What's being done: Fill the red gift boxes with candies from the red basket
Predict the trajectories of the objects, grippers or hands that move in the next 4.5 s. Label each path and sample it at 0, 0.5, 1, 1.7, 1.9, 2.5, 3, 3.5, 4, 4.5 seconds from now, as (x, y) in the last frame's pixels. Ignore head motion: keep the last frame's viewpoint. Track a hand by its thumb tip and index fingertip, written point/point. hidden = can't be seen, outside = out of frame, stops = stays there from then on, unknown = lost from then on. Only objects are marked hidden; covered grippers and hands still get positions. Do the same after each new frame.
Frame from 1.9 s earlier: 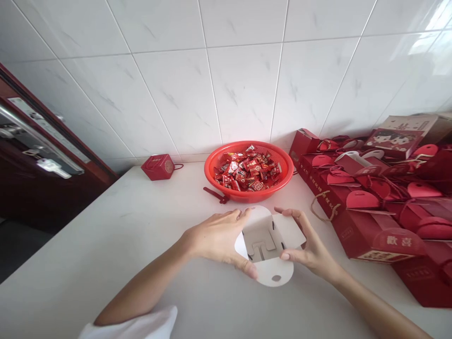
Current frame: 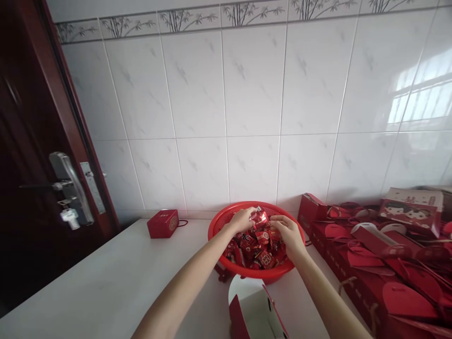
handful of red wrapped candies: hidden hidden hidden (271, 218) (272, 217) (285, 220) (288, 219) stops
left hand: (253, 223)/(258, 212) (264, 224)/(267, 211) (265, 220)/(266, 211) (271, 226)/(267, 204) (270, 225)/(268, 208) (262, 235)/(262, 233) (271, 240)/(270, 239) (273, 243)/(276, 238) (278, 247)/(280, 249) (271, 217)/(273, 218)
right hand: (271, 220)/(270, 219) (271, 216)/(275, 218) (268, 223)/(269, 223) (266, 222)/(272, 214) (267, 221)/(271, 217) (284, 210)/(287, 213) stops

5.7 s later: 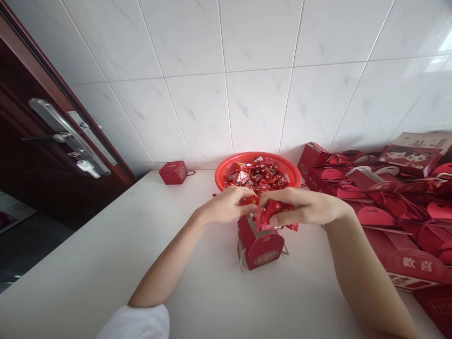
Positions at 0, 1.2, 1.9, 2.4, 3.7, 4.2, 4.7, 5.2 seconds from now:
handful of red wrapped candies: (273, 214) (256, 200) (262, 219) (256, 236) (256, 236) hidden hidden hidden
left hand: (259, 206)/(252, 213) (252, 237)/(263, 215) (240, 248)/(256, 221) (241, 248)/(260, 211) (248, 254)/(260, 218) (254, 236)/(265, 217) (270, 237)/(256, 235) (264, 244)/(270, 233)
right hand: (270, 219)/(266, 224) (255, 205)/(246, 204) (257, 221)/(257, 228) (266, 228)/(264, 220) (285, 267)/(281, 216) (290, 274)/(277, 238) (279, 236)/(276, 225) (278, 236)/(270, 227)

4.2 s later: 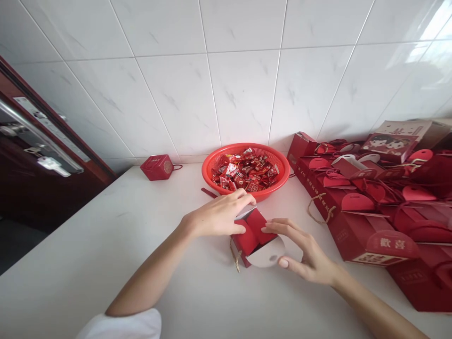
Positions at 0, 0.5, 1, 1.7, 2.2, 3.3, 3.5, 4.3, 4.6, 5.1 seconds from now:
red gift box with tan rope handles: (254, 237) (251, 237) (257, 237) (260, 238) (262, 239) (262, 239) (259, 235) (272, 224) stops
left hand: (242, 229)/(254, 209) (258, 229)/(244, 228) (252, 237)/(258, 225) (254, 236)/(264, 221) (257, 235)/(265, 225) (253, 213)/(265, 193) (261, 216)/(272, 184) (276, 223)/(264, 195) (275, 234)/(271, 193) (273, 231)/(269, 211)
right hand: (277, 265)/(265, 230) (267, 228)/(265, 216) (267, 227)/(259, 218) (276, 217)/(280, 224) (265, 229)/(276, 231) (262, 218)/(267, 222) (264, 199)/(267, 200) (275, 188)/(282, 193) (269, 208)/(274, 197) (273, 202)/(281, 210)

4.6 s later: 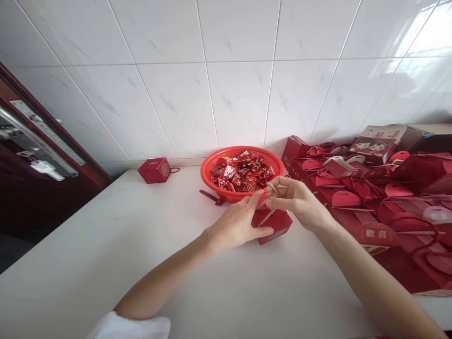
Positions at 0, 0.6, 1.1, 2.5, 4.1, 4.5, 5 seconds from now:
red gift box with tan rope handles: (272, 220) (269, 222) (284, 215) hidden hidden (398, 172) (398, 172)
red gift box with red cord handles: (155, 170) (155, 170) (155, 170) (155, 170) (163, 157) (169, 198) (258, 246)
left hand: (272, 229)/(267, 192) (271, 227)/(266, 210) (262, 194)/(256, 197) (277, 244)/(282, 248) (132, 160)/(128, 166) (155, 156)/(145, 166) (233, 191)/(223, 203)
right hand: (266, 204)/(270, 194) (270, 200)/(278, 206) (286, 178)/(292, 188) unknown

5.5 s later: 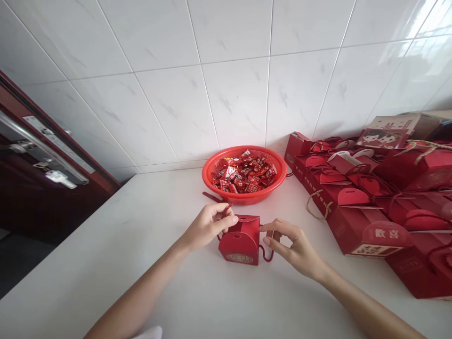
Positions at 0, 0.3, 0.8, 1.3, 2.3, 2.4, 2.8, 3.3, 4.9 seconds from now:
red gift box with red cord handles: (240, 240) (240, 241) (239, 236) (244, 233) (247, 237) (248, 240) (250, 245) (246, 235) (245, 230)
left hand: (238, 217)/(228, 225) (231, 216)/(226, 216) (242, 228)/(247, 233) (246, 227)/(242, 222) (250, 249)/(247, 213) (249, 262)/(245, 217) (250, 273)/(235, 201) (247, 260)/(235, 201) (236, 179)/(238, 178)
right hand: (264, 236)/(259, 235) (253, 235)/(241, 236) (249, 238)/(258, 234) (260, 220)/(264, 234) (257, 231)/(257, 214) (259, 245)/(255, 213) (261, 264)/(252, 209) (258, 243)/(259, 196) (262, 156)/(263, 160)

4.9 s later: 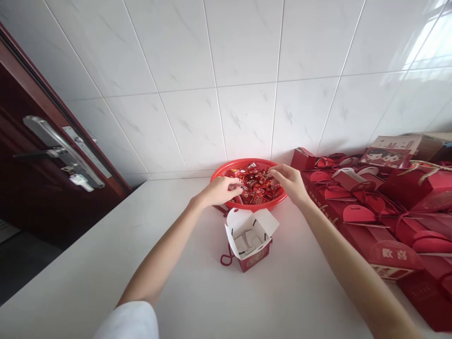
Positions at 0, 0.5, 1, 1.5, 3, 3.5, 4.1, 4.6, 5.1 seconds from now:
left hand: (243, 190)/(244, 189) (250, 207)/(250, 204) (252, 208)/(257, 205) (258, 185)/(258, 186) (264, 199)/(268, 195) (253, 183)/(252, 181) (266, 193)/(271, 191) (264, 181)/(269, 179) (266, 169)/(269, 159)
right hand: (269, 170)/(269, 173) (255, 176)/(256, 177) (255, 177)/(257, 178) (261, 171)/(263, 171) (275, 167)/(278, 171) (277, 168)/(279, 169) (277, 168)/(278, 168) (277, 167)/(278, 168) (271, 167)/(272, 167)

